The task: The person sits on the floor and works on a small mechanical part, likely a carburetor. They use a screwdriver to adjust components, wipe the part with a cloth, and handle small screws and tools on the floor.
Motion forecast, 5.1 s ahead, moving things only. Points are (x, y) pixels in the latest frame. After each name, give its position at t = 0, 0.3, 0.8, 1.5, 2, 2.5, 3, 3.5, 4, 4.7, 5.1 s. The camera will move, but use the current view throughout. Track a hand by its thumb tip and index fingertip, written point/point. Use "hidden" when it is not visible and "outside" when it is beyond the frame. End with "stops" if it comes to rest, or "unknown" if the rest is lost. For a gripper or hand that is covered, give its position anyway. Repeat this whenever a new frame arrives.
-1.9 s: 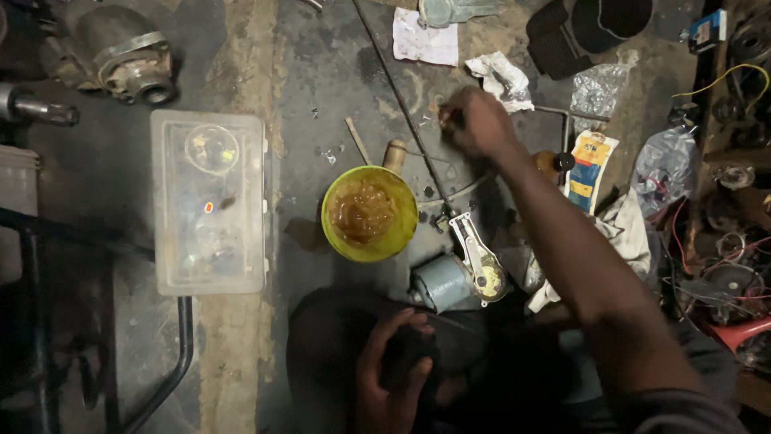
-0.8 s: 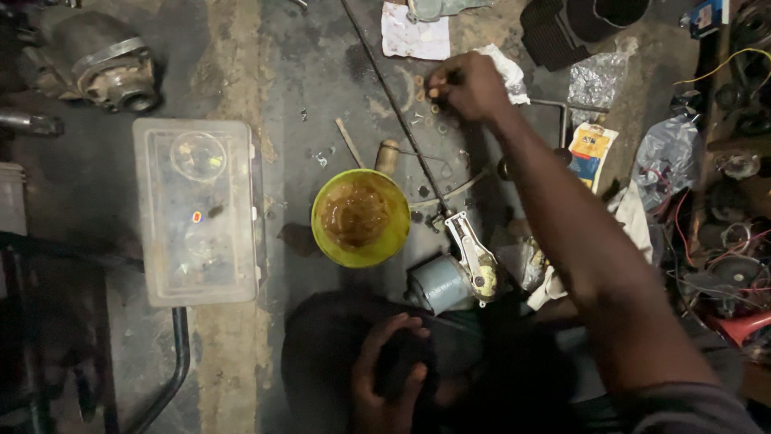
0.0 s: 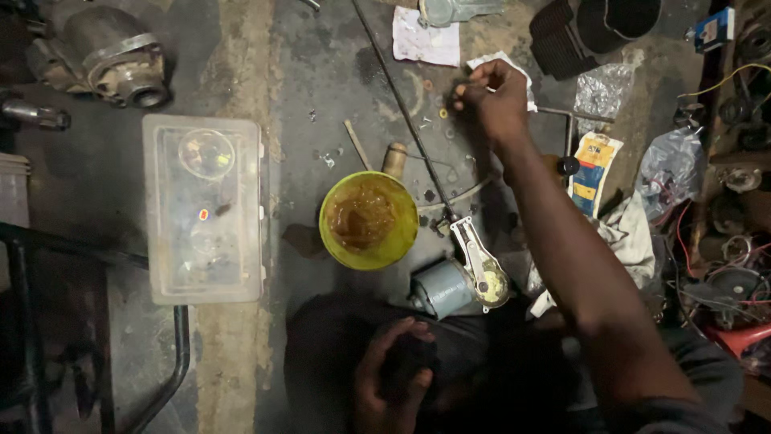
small copper washer: (428, 84) (428, 84) (428, 84) (428, 84) (430, 97) (430, 121) (449, 145) (553, 283) (525, 299) (531, 378) (518, 357)
small thin metal washer: (438, 101) (438, 101) (438, 101) (438, 101) hidden hidden hidden hidden hidden (471, 301) (472, 302)
left hand: (427, 373)/(407, 323) (426, 372)/(407, 322) (425, 375)/(404, 326) (425, 374)/(403, 324) (423, 371)/(402, 323) (423, 369)/(399, 323) (431, 384)/(411, 329) outside outside (506, 355)/(510, 329) (489, 339)/(495, 323)
right hand: (462, 89)/(472, 83) (473, 72)/(475, 65) (449, 84)/(451, 75) (486, 66)/(477, 71) (434, 98)/(437, 96) (445, 138)/(431, 118) (448, 148)/(449, 141) (540, 266)/(535, 262) (513, 278)/(504, 276) (512, 341)/(503, 341) (504, 324)/(497, 321)

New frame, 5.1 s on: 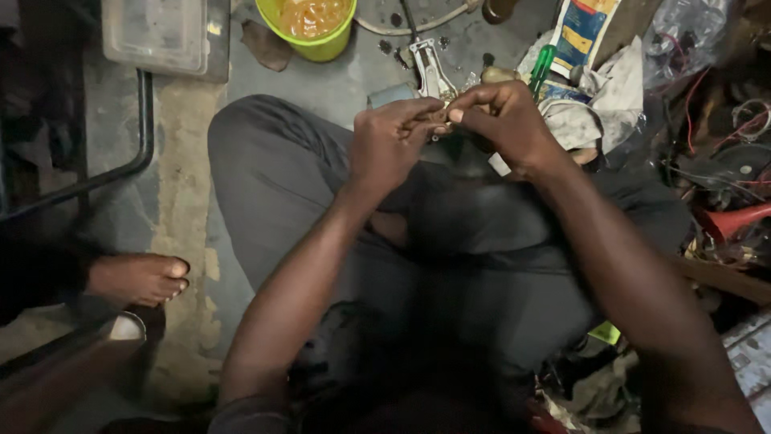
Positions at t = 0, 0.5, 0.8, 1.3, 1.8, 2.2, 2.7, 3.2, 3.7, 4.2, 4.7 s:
small copper washer: (446, 117) (445, 117) (439, 123) (432, 141) (437, 115) (433, 112) (435, 113) (436, 112) (438, 113) (431, 116) (431, 116)
left hand: (431, 123)/(435, 98) (432, 119)/(430, 97) (433, 124)/(431, 100) (434, 155)/(416, 84) (404, 121)/(373, 59) (405, 120)/(376, 59) (407, 123)/(381, 64) (410, 126)/(385, 66) (411, 126)/(386, 67) (414, 129)/(398, 72) (404, 124)/(395, 71)
right hand: (452, 115)/(448, 118) (455, 120)/(455, 118) (448, 119)/(444, 101) (451, 148)/(432, 136) (445, 119)/(436, 109) (445, 116)/(432, 107) (448, 116)/(437, 108) (450, 113)/(436, 103) (451, 114)/(440, 106) (435, 133)/(427, 106) (438, 122)/(429, 105)

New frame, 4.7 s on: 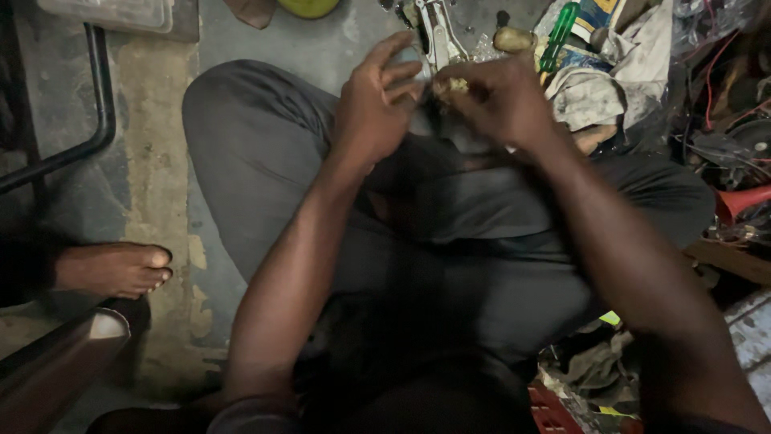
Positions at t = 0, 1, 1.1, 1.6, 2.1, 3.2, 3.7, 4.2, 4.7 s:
small thin metal washer: (437, 87) (473, 58) (485, 46) (487, 50) (472, 66) (445, 87) (447, 86) (449, 85) hidden
left hand: (413, 94)/(405, 31) (434, 97)/(443, 62) (446, 82)/(454, 66) (449, 72)/(446, 70) (442, 49)/(441, 49) (433, 51)/(427, 49) (432, 53)/(427, 50) (440, 56)/(433, 58) (435, 60)/(432, 61)
right hand: (450, 94)/(442, 73) (479, 62)/(473, 44) (488, 54)/(488, 34) (491, 56)/(491, 35) (481, 72)/(472, 57) (458, 88)/(447, 78) (458, 91)/(449, 81) (470, 77)/(460, 64) (463, 85)/(456, 73)

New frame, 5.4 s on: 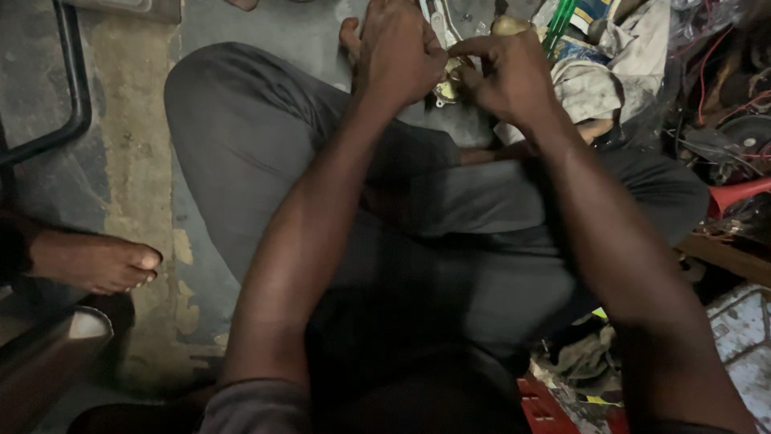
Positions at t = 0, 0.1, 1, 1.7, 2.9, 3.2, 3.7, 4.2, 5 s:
left hand: (433, 55)/(425, 60) (431, 53)/(423, 59) (425, 7)/(420, 19) (426, 4)/(419, 29) (435, 15)/(418, 41) (435, 19)/(419, 45) (437, 25)/(422, 46) (438, 27)/(422, 40) (441, 12)/(442, 16)
right hand: (461, 69)/(456, 47) (463, 70)/(455, 45) (453, 73)/(446, 60) (449, 81)/(444, 62) (450, 81)/(448, 63) (460, 69)/(457, 51) (452, 77)/(441, 64) (460, 76)/(444, 55) (455, 83)/(462, 67)

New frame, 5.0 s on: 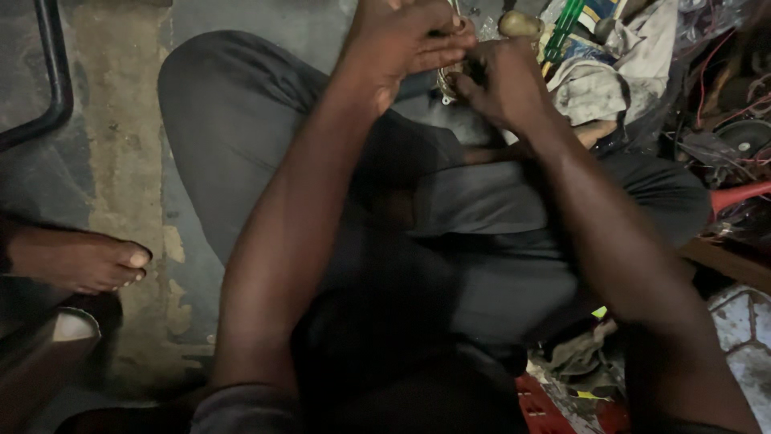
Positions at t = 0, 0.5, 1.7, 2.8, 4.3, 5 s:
tiny metal retaining clip: hidden hidden outside (519, 33) (481, 62) (477, 64)
left hand: (451, 9)/(452, 12) (448, 8)/(447, 10) outside (441, 95)/(467, 54) (441, 90)/(463, 53) (440, 91)/(471, 49)
right hand: (460, 82)/(467, 66) (464, 74)/(461, 63) outside (526, 43)/(519, 30) (488, 68)/(490, 48) (485, 69)/(485, 51)

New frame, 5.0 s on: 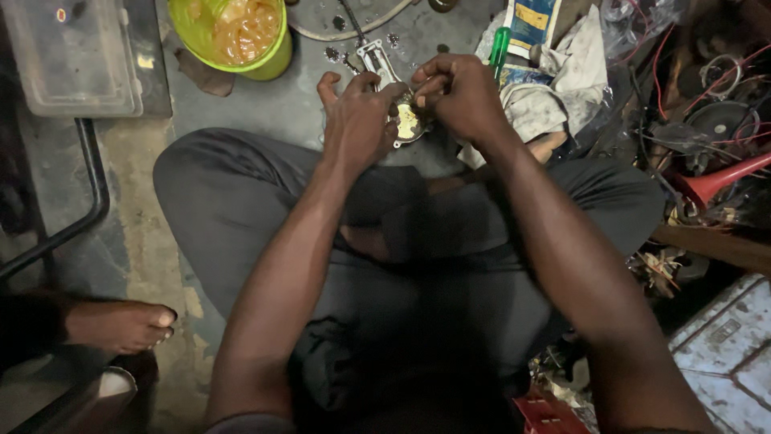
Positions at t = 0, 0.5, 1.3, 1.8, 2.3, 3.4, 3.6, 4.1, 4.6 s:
tiny metal retaining clip: (414, 95) (404, 117) (400, 123) (402, 105) (398, 108) (397, 114) stops
left hand: (389, 124)/(404, 85) (383, 142)/(390, 121) (381, 135)/(378, 131) (378, 142)/(370, 92) (359, 155)/(342, 90) (362, 155)/(343, 88) (374, 151)/(379, 94) (383, 141)/(388, 113) (381, 140)/(386, 102)
right hand: (423, 98)/(418, 83) (434, 119)/(403, 112) (433, 137)/(428, 126) (412, 100)/(399, 95) (403, 104)/(399, 100) (405, 115)/(397, 106) (408, 116)/(399, 107) (410, 119)/(406, 107) (407, 116)/(406, 110)

